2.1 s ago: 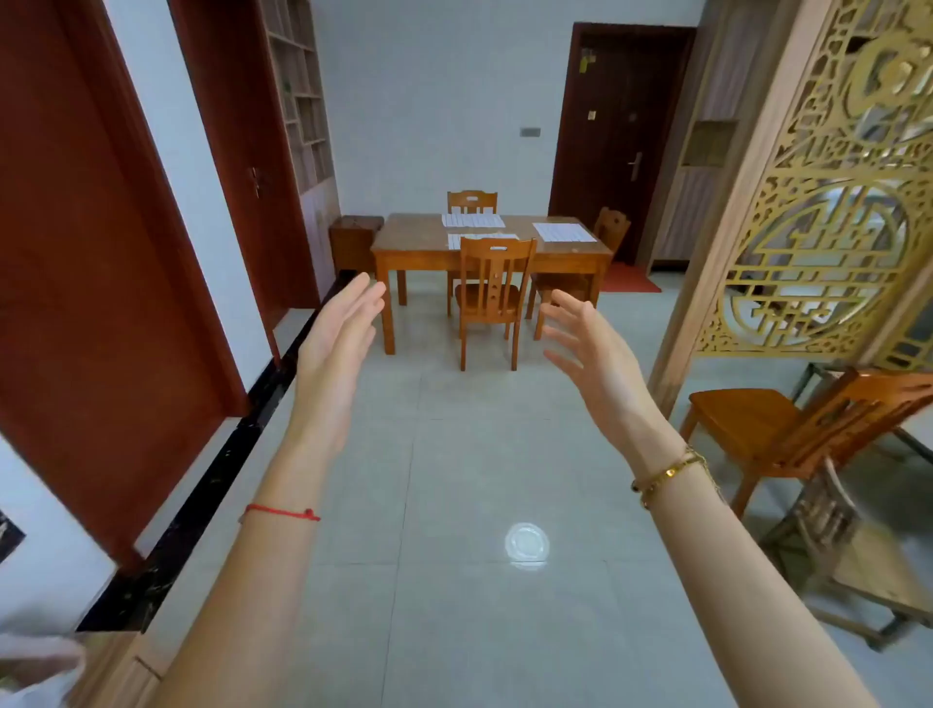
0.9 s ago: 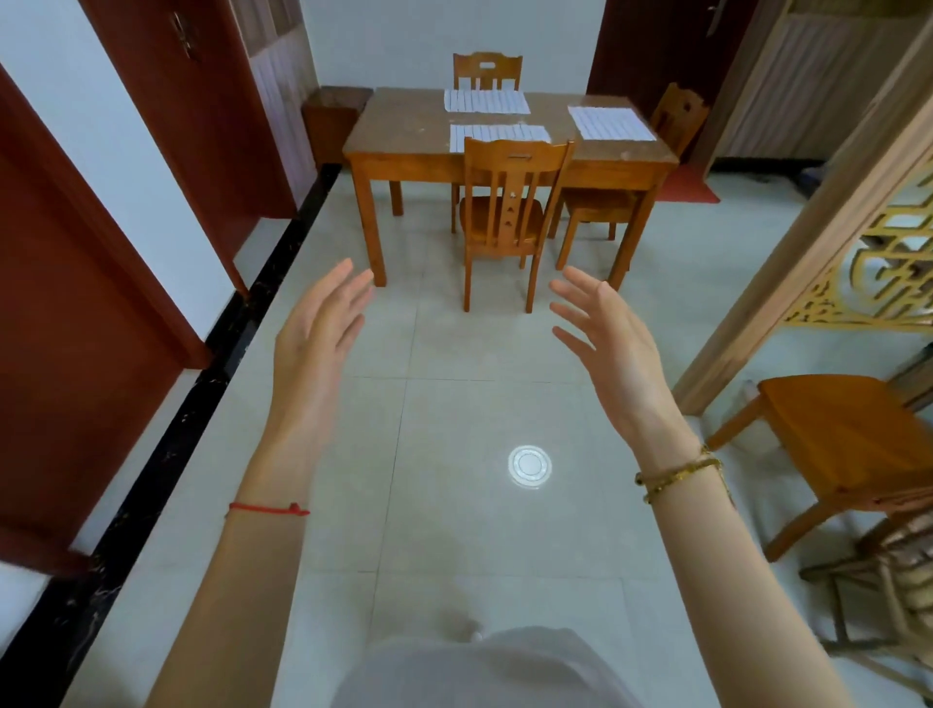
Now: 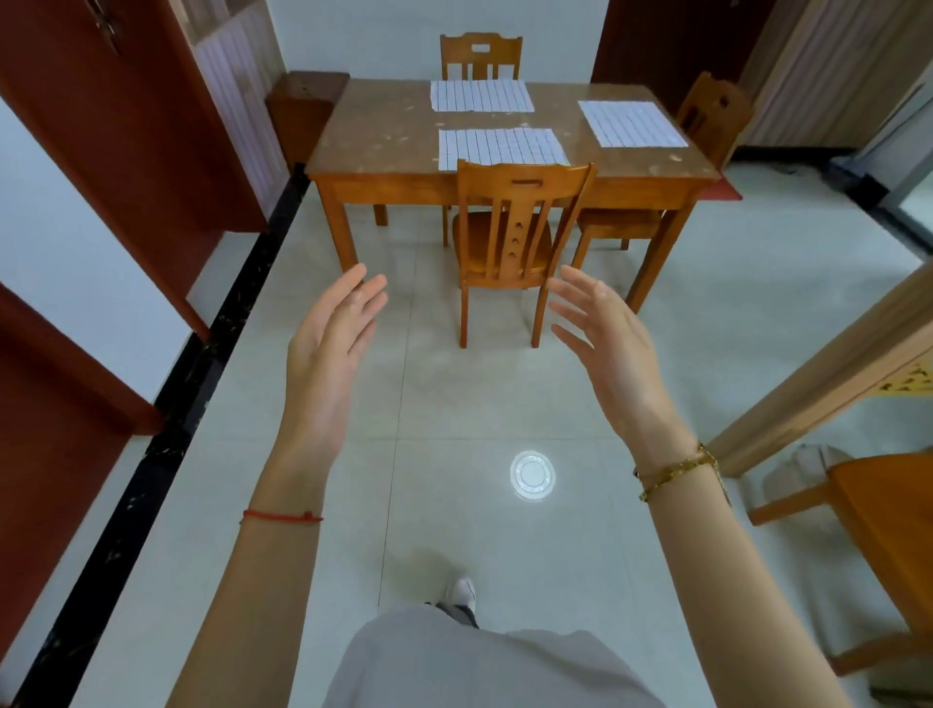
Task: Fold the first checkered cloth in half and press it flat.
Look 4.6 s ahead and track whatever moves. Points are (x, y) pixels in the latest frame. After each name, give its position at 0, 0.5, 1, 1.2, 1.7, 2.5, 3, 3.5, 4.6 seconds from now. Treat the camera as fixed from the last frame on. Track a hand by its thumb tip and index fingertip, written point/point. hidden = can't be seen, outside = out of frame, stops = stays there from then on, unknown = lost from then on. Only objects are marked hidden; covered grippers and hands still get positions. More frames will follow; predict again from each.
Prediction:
left hand: (355, 294)/(365, 267) (391, 185)/(398, 174) (445, 106)/(447, 101) (458, 82)/(457, 78) (453, 66)/(453, 64) (451, 65)/(449, 64) (448, 110)/(442, 108) (447, 150)/(435, 150) (440, 151)/(435, 153)
right hand: (597, 282)/(562, 270) (553, 186)/(531, 184) (560, 98)/(542, 104) (559, 77)/(543, 83) (535, 67)/(522, 73) (521, 51)/(509, 57) (484, 77)/(480, 87) (456, 107)/(453, 114) (453, 117)/(460, 114)

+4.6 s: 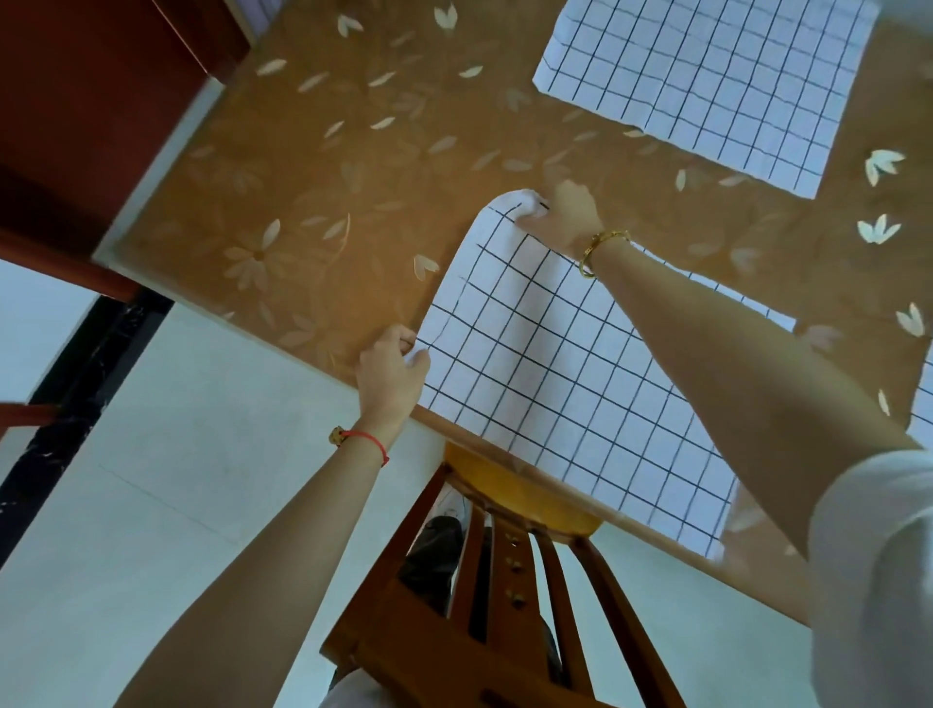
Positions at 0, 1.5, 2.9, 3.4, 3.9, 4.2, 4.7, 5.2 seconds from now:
white checkered cloth: (586, 365) outside (641, 322) (647, 283) (635, 286) stops

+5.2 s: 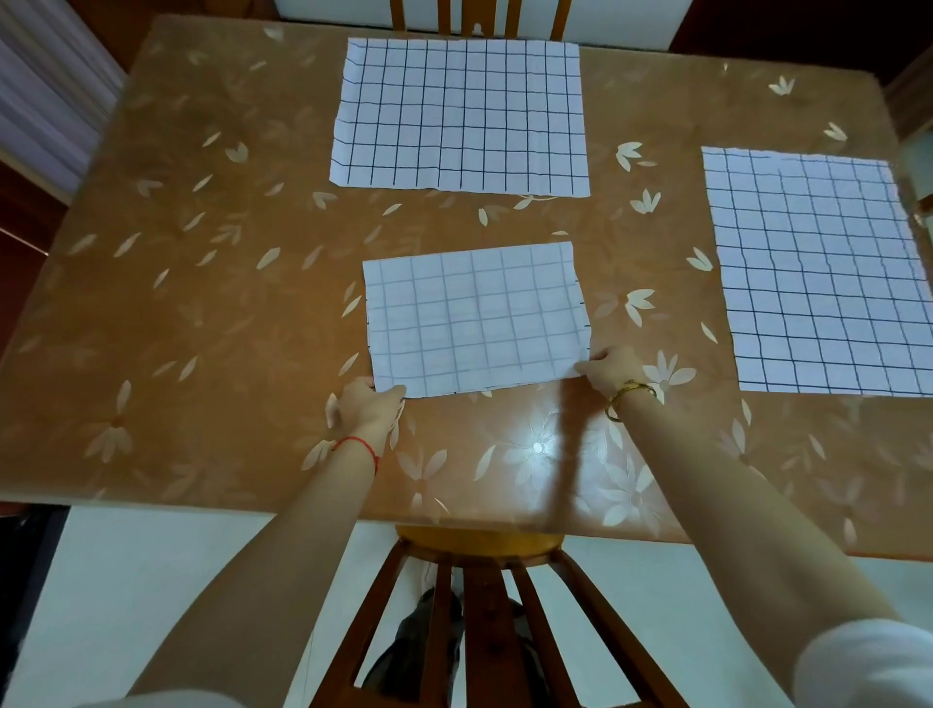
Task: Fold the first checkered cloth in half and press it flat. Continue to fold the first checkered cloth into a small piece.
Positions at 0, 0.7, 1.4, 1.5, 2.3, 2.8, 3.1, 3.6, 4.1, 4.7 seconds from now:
white checkered cloth: (475, 318) (474, 381) (483, 433) stops
left hand: (399, 384)/(395, 387) (388, 448)/(374, 442) (388, 504)/(365, 499) (381, 497)/(356, 498) (396, 417)/(394, 360) (400, 417)/(395, 359) (401, 408)/(397, 354) (405, 404)/(399, 352) (405, 406)/(401, 351) (382, 444)/(352, 429)
right hand: (583, 371)/(589, 371) (583, 451)/(599, 460) (593, 507)/(610, 528) (598, 487)/(611, 512) (449, 397)/(443, 367) (429, 395)/(432, 362) (420, 386)/(421, 355) (516, 388)/(531, 356) (582, 388)/(607, 359) (491, 421)/(483, 396)

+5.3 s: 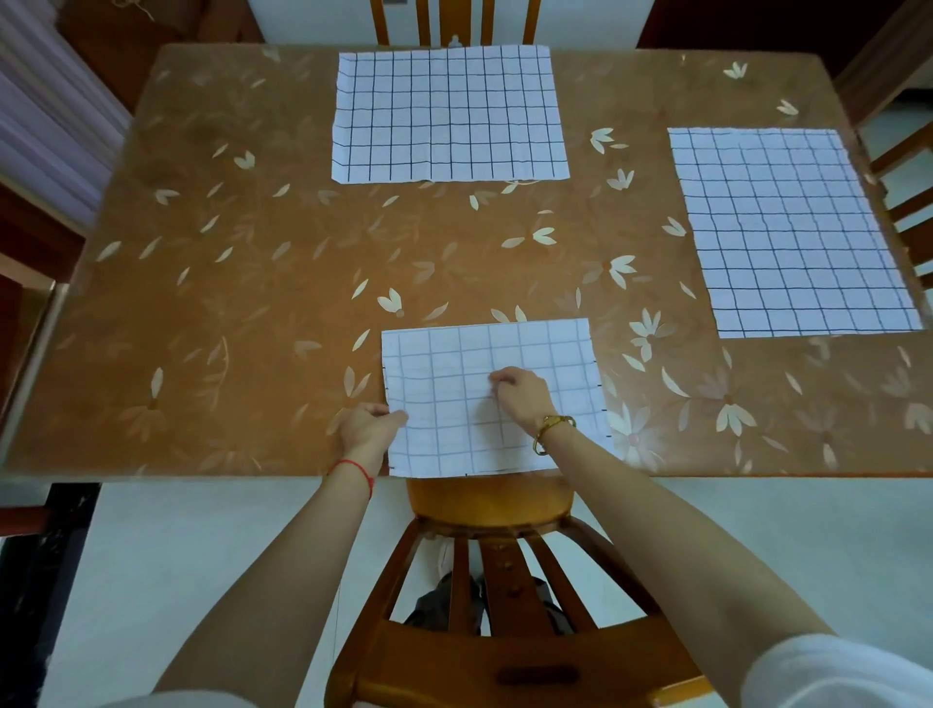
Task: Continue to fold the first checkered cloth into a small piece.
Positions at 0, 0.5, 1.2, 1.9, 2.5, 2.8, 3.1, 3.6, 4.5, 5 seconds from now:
white checkered cloth: (493, 397) (502, 395) (519, 397) (530, 400) (543, 396) (547, 395) (553, 396) (558, 396) stops
left hand: (404, 417)/(395, 415) (429, 397)/(431, 354) (452, 393)/(466, 340) (494, 389)/(506, 339) (536, 385)/(546, 362) (506, 402)/(515, 380) (508, 407)/(514, 385) (508, 406)/(514, 383) (508, 377)/(523, 338) (524, 396)/(523, 341)
right hand: (509, 386)/(493, 378) (501, 391)/(486, 394) (500, 325)/(479, 346) (540, 323)/(507, 359) (575, 380)/(597, 391) (589, 381)/(605, 390) (595, 385)/(615, 390) (601, 385)/(620, 390) (608, 388)/(630, 392) (616, 392)/(625, 397)

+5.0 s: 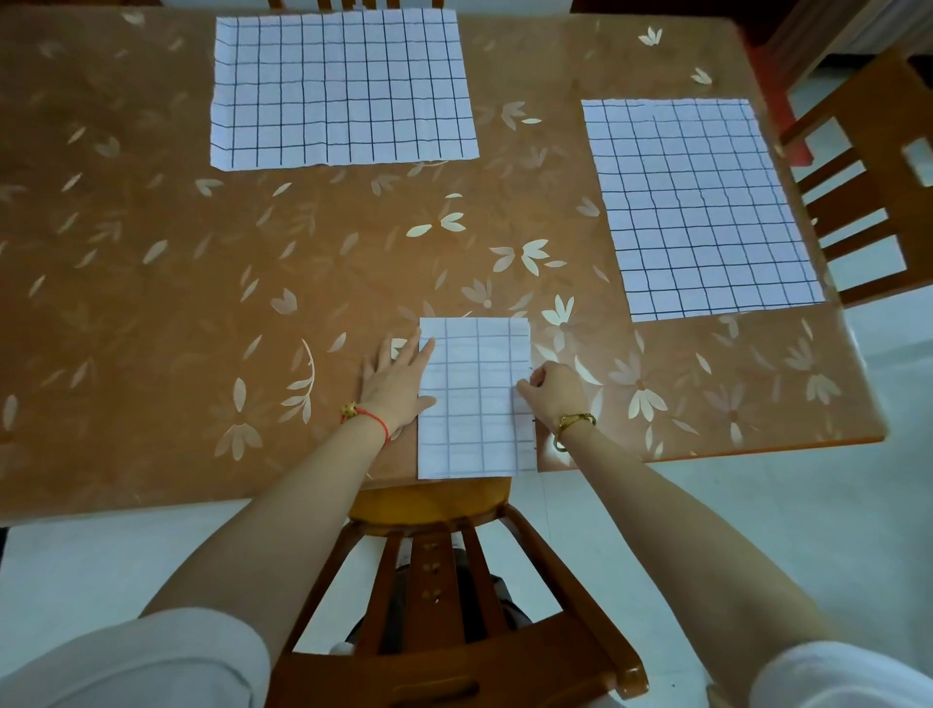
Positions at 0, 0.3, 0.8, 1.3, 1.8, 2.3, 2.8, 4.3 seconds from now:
white checkered cloth: (477, 397) (476, 396) (461, 395) (407, 394) (406, 396) (406, 396) (411, 398) (404, 395)
left hand: (432, 397)/(430, 338) (420, 386)/(404, 374) (408, 402)/(406, 402) (345, 400)/(339, 405) (346, 369)/(358, 323) (345, 372)/(355, 324) (355, 382)/(349, 379) (352, 379)/(362, 348)
right hand: (527, 386)/(534, 391) (544, 395)/(544, 402) (525, 399)/(524, 412) (468, 370)/(462, 361) (398, 354)/(384, 320) (441, 345)/(445, 313) (437, 337)/(448, 310) (468, 363)/(467, 352)

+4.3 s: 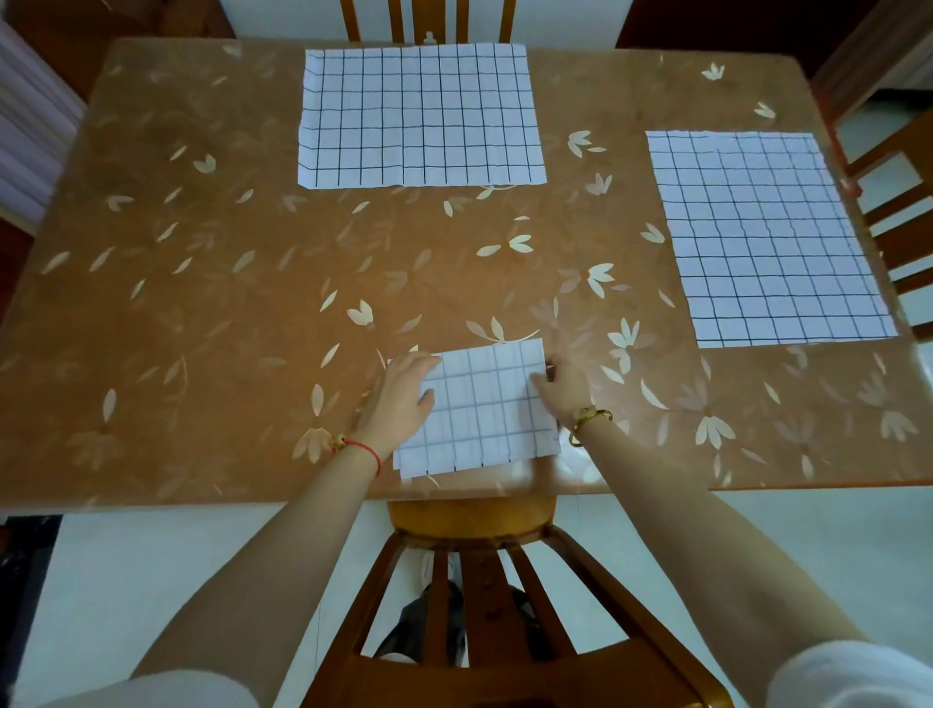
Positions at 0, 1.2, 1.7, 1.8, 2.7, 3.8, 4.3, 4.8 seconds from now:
white checkered cloth: (472, 409) (469, 409) (469, 409) (469, 409) (468, 407) (452, 407) (453, 413) (479, 410)
left hand: (426, 390)/(436, 360) (444, 385)/(430, 350) (398, 396)/(372, 362) (397, 405)/(377, 385) (423, 415)/(412, 431) (401, 411)/(392, 410) (404, 420)/(387, 418) (452, 423)/(441, 420)
right hand: (538, 380)/(535, 369) (518, 377)/(515, 351) (514, 376)/(513, 350) (512, 378)/(510, 353) (494, 423)/(481, 405) (477, 402)/(463, 378) (458, 392)/(441, 373) (473, 443)/(455, 453)

